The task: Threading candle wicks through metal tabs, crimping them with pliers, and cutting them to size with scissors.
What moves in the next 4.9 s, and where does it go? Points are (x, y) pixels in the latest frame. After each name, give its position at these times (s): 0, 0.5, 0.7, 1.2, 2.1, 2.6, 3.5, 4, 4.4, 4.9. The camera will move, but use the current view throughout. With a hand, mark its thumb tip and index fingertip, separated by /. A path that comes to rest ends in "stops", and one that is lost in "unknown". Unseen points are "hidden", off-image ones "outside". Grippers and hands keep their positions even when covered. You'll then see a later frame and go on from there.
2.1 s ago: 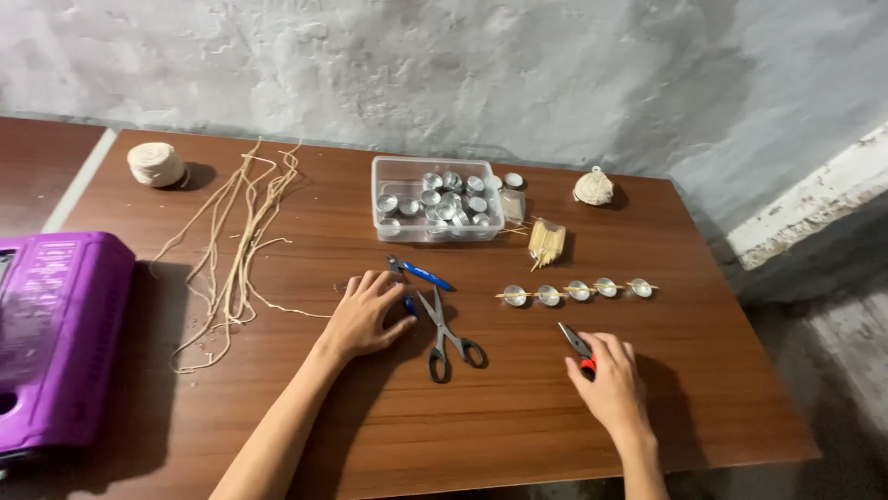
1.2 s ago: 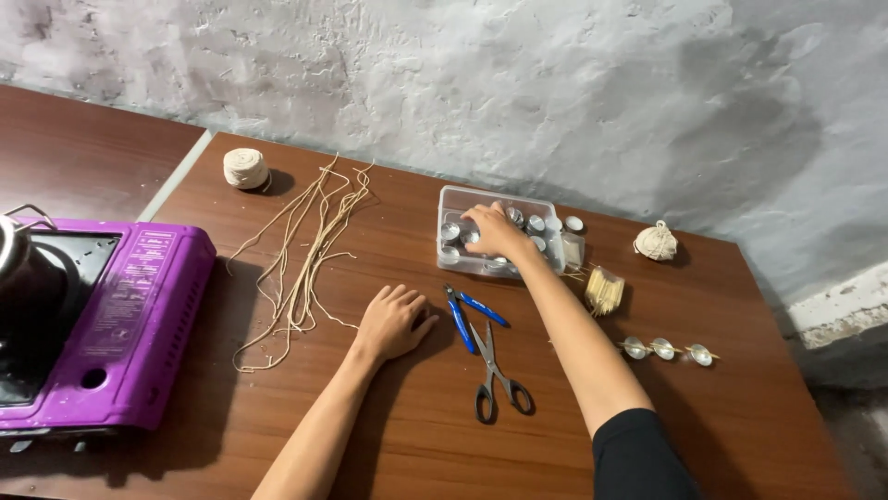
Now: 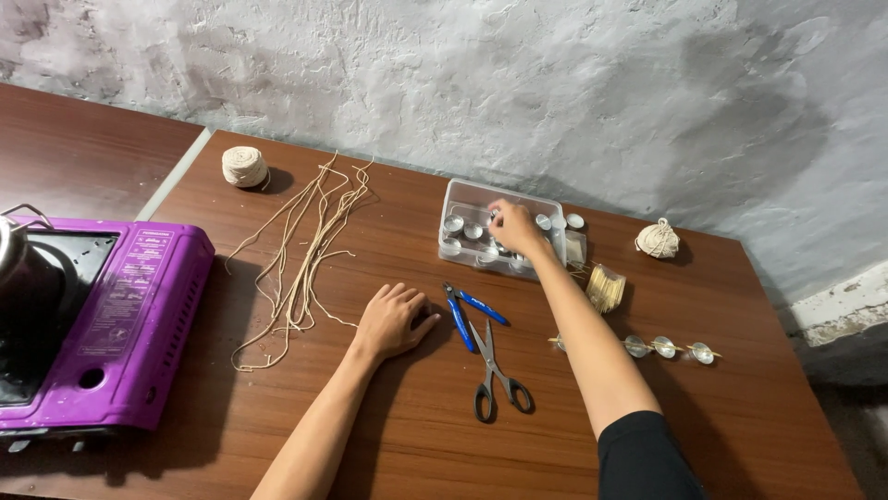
black-handled scissors: (493, 371) (493, 371) (493, 371) (493, 371) (493, 371) (493, 370) (512, 372) (522, 383) (523, 383) (556, 417)
aluminium tealight cup: hidden hidden hidden hidden (478, 353) (468, 363) (450, 379) stops
short wick with metal tab: hidden hidden hidden hidden (412, 306) (412, 306) (412, 306) (412, 306) (439, 311) (475, 318)
left hand: (437, 319)/(422, 312) (437, 318)/(421, 311) (437, 317)/(421, 310) (437, 318)/(422, 312) (484, 383)/(483, 332) (472, 388)/(472, 346) (454, 412)/(446, 364) (445, 369)/(435, 342) (406, 305)/(405, 302) (473, 320)/(471, 313)
right hand: (491, 226)/(485, 213) (491, 211)/(494, 201) (493, 216)/(498, 202) (471, 246)/(482, 223) (480, 360)/(480, 330) (481, 408)/(502, 360) (493, 410)/(521, 366) (515, 404)/(524, 363) (497, 379)/(502, 347) (482, 331)/(481, 322)

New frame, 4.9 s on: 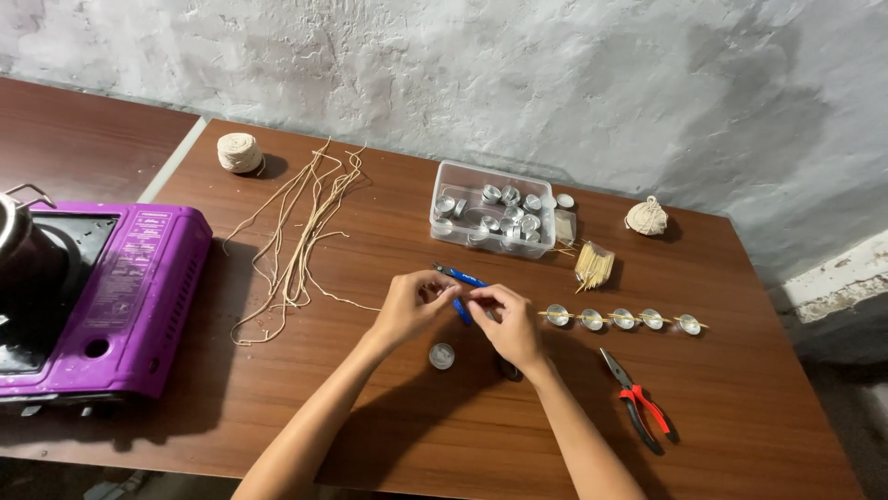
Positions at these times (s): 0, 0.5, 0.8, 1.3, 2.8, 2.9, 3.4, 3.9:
red and black needle-nose pliers: (631, 393) (631, 393) (631, 393) (631, 393) (633, 397) (634, 396) (601, 388) (495, 358)
short wick with metal tab: (462, 292) (468, 304) (467, 310) (466, 307) (456, 299) (456, 299) (463, 304) (467, 308)
left hand: (460, 293)/(458, 287) (465, 306)/(463, 297) (465, 303)/(466, 296) (457, 302)/(467, 306) (451, 298)/(464, 316) (451, 299)/(465, 315) (457, 304)/(473, 318) (460, 309)/(473, 317)
right hand: (470, 304)/(468, 295) (472, 312)/(473, 307) (469, 314)/(470, 311) (474, 313)/(474, 309) (624, 415)/(651, 417) (625, 416)/(644, 431) (628, 396)/(593, 386) (512, 362)/(489, 358)

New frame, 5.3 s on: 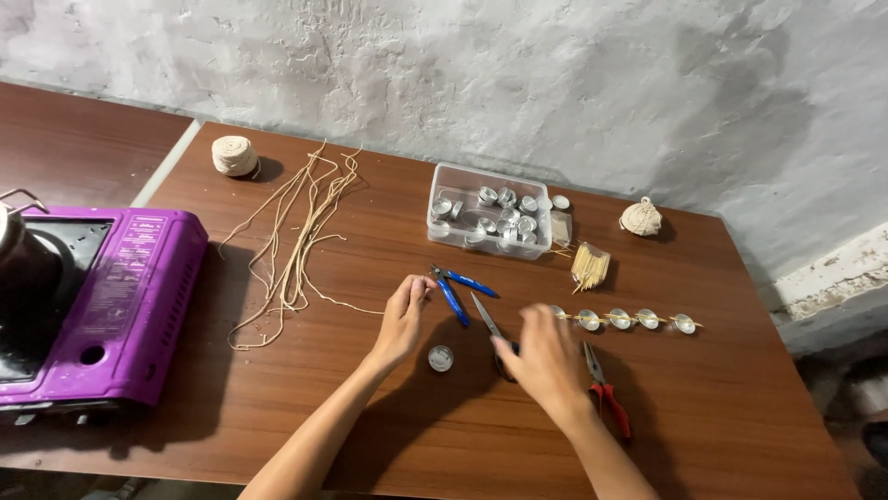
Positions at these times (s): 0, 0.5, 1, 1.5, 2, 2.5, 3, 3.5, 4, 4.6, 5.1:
blue-handled wire cutters: (454, 287) (452, 280) (470, 313) (450, 314) (452, 314) (453, 313) (452, 312) (454, 312) (459, 308) (467, 324) (463, 338)
short wick with metal tab: (429, 282) (426, 279) (425, 279) (430, 285) (432, 285) (432, 286) (432, 286) (431, 286) (435, 288) (425, 293) (417, 297)
left hand: (417, 279)/(435, 286) (415, 281)/(435, 288) (411, 278)/(432, 280) (424, 282)/(444, 285) (420, 281)/(436, 289) (423, 285)/(436, 297) (425, 286)/(439, 297) (424, 287)/(436, 300) (426, 286)/(441, 296) (397, 279)/(389, 278) (420, 302)/(420, 295)
right hand: (498, 343)/(521, 317) (449, 302)/(468, 282) (483, 306)/(461, 314) (451, 312)/(438, 319) (440, 312)/(441, 309) (443, 311)/(439, 309) (456, 309)/(451, 336) (455, 309)/(456, 336) (455, 307)/(460, 332) (464, 328)/(473, 341) (461, 351)/(467, 329)

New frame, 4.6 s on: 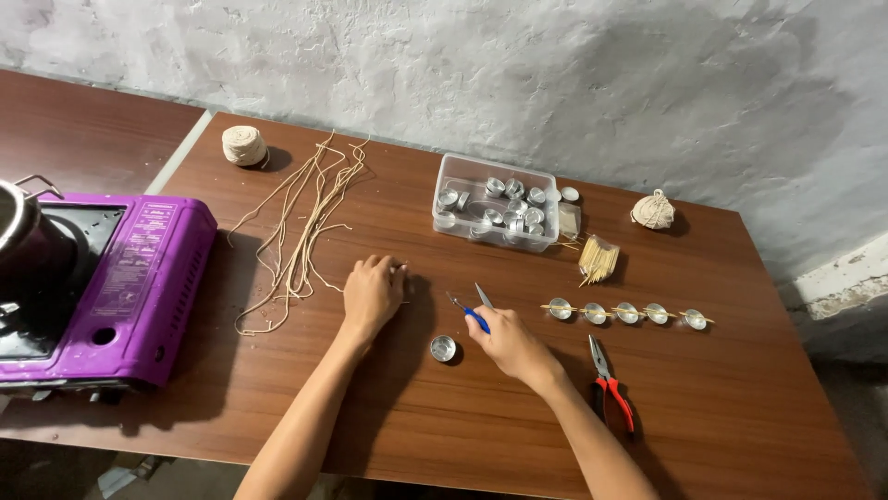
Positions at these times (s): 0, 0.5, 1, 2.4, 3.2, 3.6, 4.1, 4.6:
blue-handled wire cutters: (472, 315) (467, 330) (489, 265) (476, 263) stops
left hand: (403, 270)/(396, 269) (426, 293)/(427, 286) (422, 344)/(421, 328) (424, 328)/(418, 306) stops
right hand: (469, 319)/(478, 333) (466, 342)/(473, 321) (485, 273)/(501, 264) (579, 277)/(596, 283) (594, 284)/(600, 286) (594, 283)/(601, 284) stops

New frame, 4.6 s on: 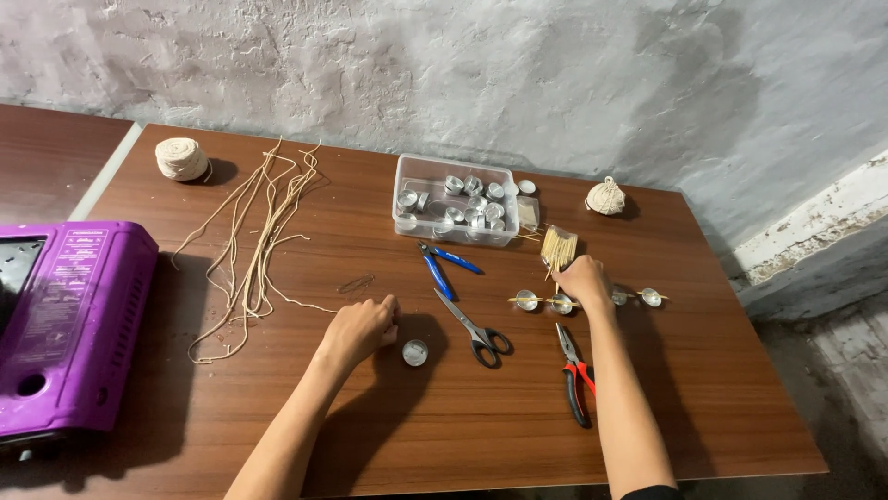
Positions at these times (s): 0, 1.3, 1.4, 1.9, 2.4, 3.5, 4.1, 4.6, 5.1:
wooden toothpicks: (556, 279) (451, 317) stops
left hand: (392, 331)/(386, 314) (431, 316)/(439, 304) (434, 317)/(442, 306) (442, 329)/(447, 318) (457, 327)/(456, 314) (452, 315)/(453, 306) (454, 321)/(454, 310) (450, 313)/(446, 300) (452, 318)/(447, 302)
right hand: (551, 277)/(566, 278) (450, 322)/(453, 313) (449, 318)/(451, 302) (446, 317)/(447, 306) (444, 327)/(442, 314) (445, 327)/(444, 318) (450, 319)/(454, 312) stops

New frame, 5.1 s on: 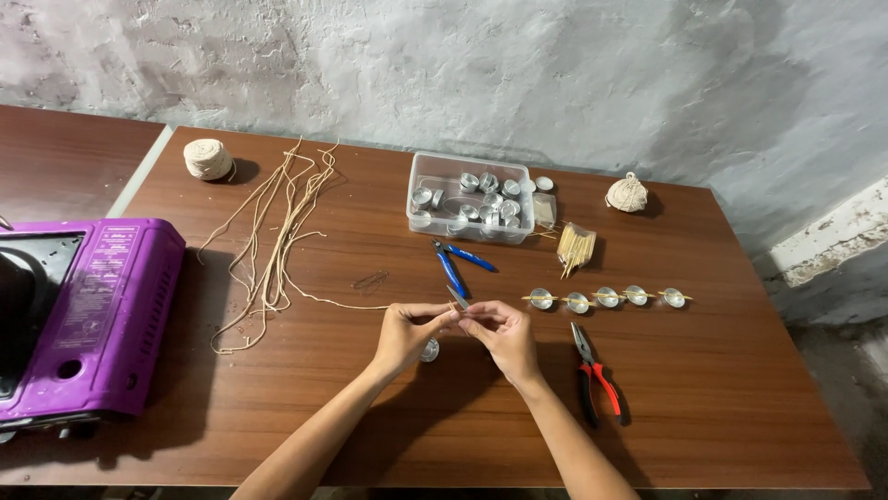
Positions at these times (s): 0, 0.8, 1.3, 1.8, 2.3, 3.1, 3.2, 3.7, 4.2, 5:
wooden toothpicks: (459, 310) (461, 313) (462, 311) (460, 309) (461, 315) (460, 312) (460, 312) (466, 312) (470, 324) (465, 315)
left hand: (463, 315)/(458, 299) (461, 316)/(454, 302) (464, 313)/(466, 302) (469, 315)/(468, 305) (464, 314)/(465, 308) (459, 316)/(462, 313) (458, 317)/(462, 316) stops

